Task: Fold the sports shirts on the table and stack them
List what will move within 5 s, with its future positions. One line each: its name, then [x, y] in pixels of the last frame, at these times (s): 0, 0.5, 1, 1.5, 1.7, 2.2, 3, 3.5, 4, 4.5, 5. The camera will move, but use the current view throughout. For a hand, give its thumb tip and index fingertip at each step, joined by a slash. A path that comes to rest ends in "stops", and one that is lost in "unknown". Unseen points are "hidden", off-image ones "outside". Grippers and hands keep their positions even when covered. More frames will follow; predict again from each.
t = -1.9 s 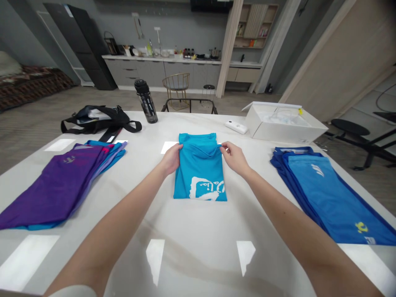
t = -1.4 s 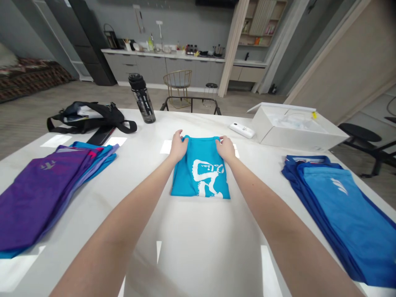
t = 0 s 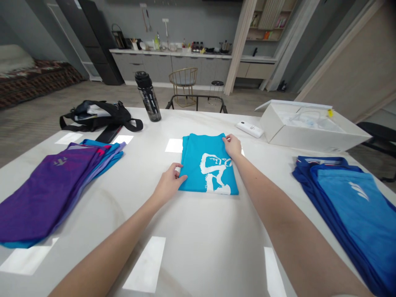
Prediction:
turquoise shirt with white print: [207, 164] [207, 165] [207, 166] [207, 169] [208, 170] [209, 179] [213, 228] [210, 213] [210, 215] [209, 206] [210, 206]
left hand: [187, 176]/[184, 170] [186, 179]/[187, 173] [184, 180]/[186, 176] [185, 182]/[184, 176] [183, 186]/[181, 181] [182, 198]/[181, 190] [179, 282]/[180, 269] [191, 181]/[186, 177] [189, 177]/[184, 179] [188, 160]/[187, 154] [190, 160]/[193, 157]
right hand: [224, 137]/[225, 140] [224, 142]/[226, 143] [225, 167]/[226, 159] [233, 192]/[232, 183] [233, 192]/[233, 183] [234, 206]/[237, 203] [246, 254]/[253, 237] [233, 178]/[237, 176] [233, 180]/[240, 181] [232, 163]/[234, 160] [238, 156]/[233, 155]

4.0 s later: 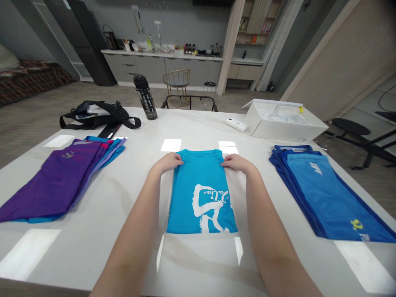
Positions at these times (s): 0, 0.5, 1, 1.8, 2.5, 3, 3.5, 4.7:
left hand: [184, 164]/[179, 165] [182, 150]/[182, 145] [184, 150]/[187, 148] [200, 174]/[204, 172] [192, 202]/[191, 184] [190, 223]/[187, 202] [186, 244]/[188, 220] [189, 158]/[182, 155]
right hand: [220, 165]/[226, 166] [219, 151]/[221, 150] [224, 146]/[220, 146] [203, 167]/[203, 171] [214, 197]/[219, 181] [214, 226]/[214, 204] [229, 247]/[227, 220] [213, 157]/[216, 156]

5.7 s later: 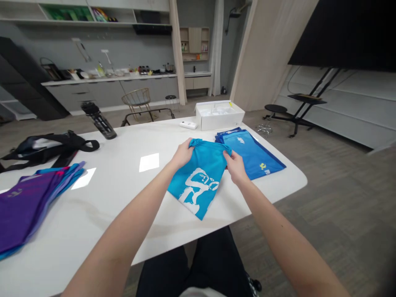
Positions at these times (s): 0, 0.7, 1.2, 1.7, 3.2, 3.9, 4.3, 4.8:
turquoise shirt with white print: [199, 176] [267, 163] [246, 159] [244, 157] [246, 154] stops
purple jersey with pink-striped sleeve: [19, 210] hidden hidden hidden outside [47, 191] [149, 167] [160, 156]
left hand: [193, 147]/[198, 145] [251, 133]/[250, 131] unknown
right hand: [223, 151]/[222, 155] [284, 133]/[281, 134] [251, 141]/[254, 133] [246, 140]/[246, 135] [71, 201]/[66, 201] [116, 174]/[112, 174] [192, 150]/[192, 148] [169, 176]/[169, 178]

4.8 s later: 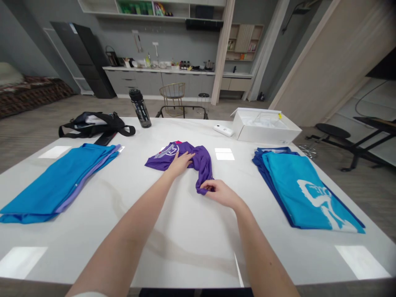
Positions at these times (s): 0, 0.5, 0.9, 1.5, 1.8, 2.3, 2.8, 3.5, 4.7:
purple jersey with pink-striped sleeve: [191, 161] [186, 170] [181, 175] [176, 186] [176, 192] [176, 193] [177, 193] [184, 196] [180, 192]
left hand: [191, 162]/[196, 155] [178, 187]/[189, 173] [178, 187]/[182, 179] [161, 209]/[176, 190] [164, 190]/[171, 188] [139, 183]/[143, 177] [170, 185]/[178, 182] [180, 167]/[182, 167] [161, 168]/[160, 159]
right hand: [201, 191]/[199, 192] [206, 180]/[209, 173] [203, 184]/[208, 186] [198, 230]/[192, 227] [194, 195]/[195, 187] [213, 199]/[210, 197] [201, 187]/[200, 183] [216, 188]/[218, 189] [190, 166]/[192, 167]

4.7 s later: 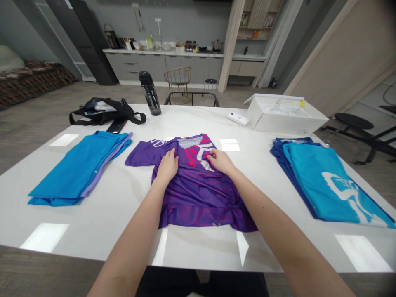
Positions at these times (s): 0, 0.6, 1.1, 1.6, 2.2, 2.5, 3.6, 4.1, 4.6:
purple jersey with pink-striped sleeve: [197, 181] [201, 180] [202, 179] [202, 179] [202, 180] [202, 179] [203, 171] [203, 165] [204, 177]
left hand: [177, 157]/[176, 148] [180, 160]/[177, 152] [195, 145]/[186, 141] [196, 137]/[188, 132] [196, 137]/[188, 132] [197, 137]/[189, 130] [204, 143]/[201, 136] [210, 180]/[210, 169] [202, 221]/[202, 200]
right hand: [208, 155]/[209, 157] [231, 149]/[228, 146] [209, 147]/[215, 141] [212, 138]/[215, 134] [266, 145]/[269, 143] [234, 134]/[234, 131] [214, 140]/[217, 136] [213, 181]/[214, 170] [218, 228]/[216, 208]

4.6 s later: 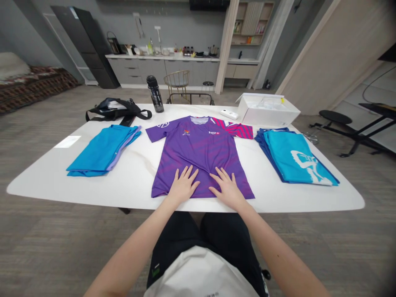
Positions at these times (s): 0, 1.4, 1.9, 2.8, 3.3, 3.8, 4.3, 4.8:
left hand: [199, 183]/[199, 171] [186, 194]/[185, 180] [185, 191]/[183, 177] [192, 155]/[189, 147] [181, 133]/[176, 128] [181, 125]/[176, 123] [178, 122]/[174, 118] [193, 142]/[190, 136]
right hand: [211, 187]/[210, 175] [233, 195]/[232, 182] [227, 192]/[226, 182] [214, 148]/[216, 142] [222, 134]/[226, 131] [205, 126]/[210, 123] [202, 122]/[206, 119] [208, 136]/[212, 131]

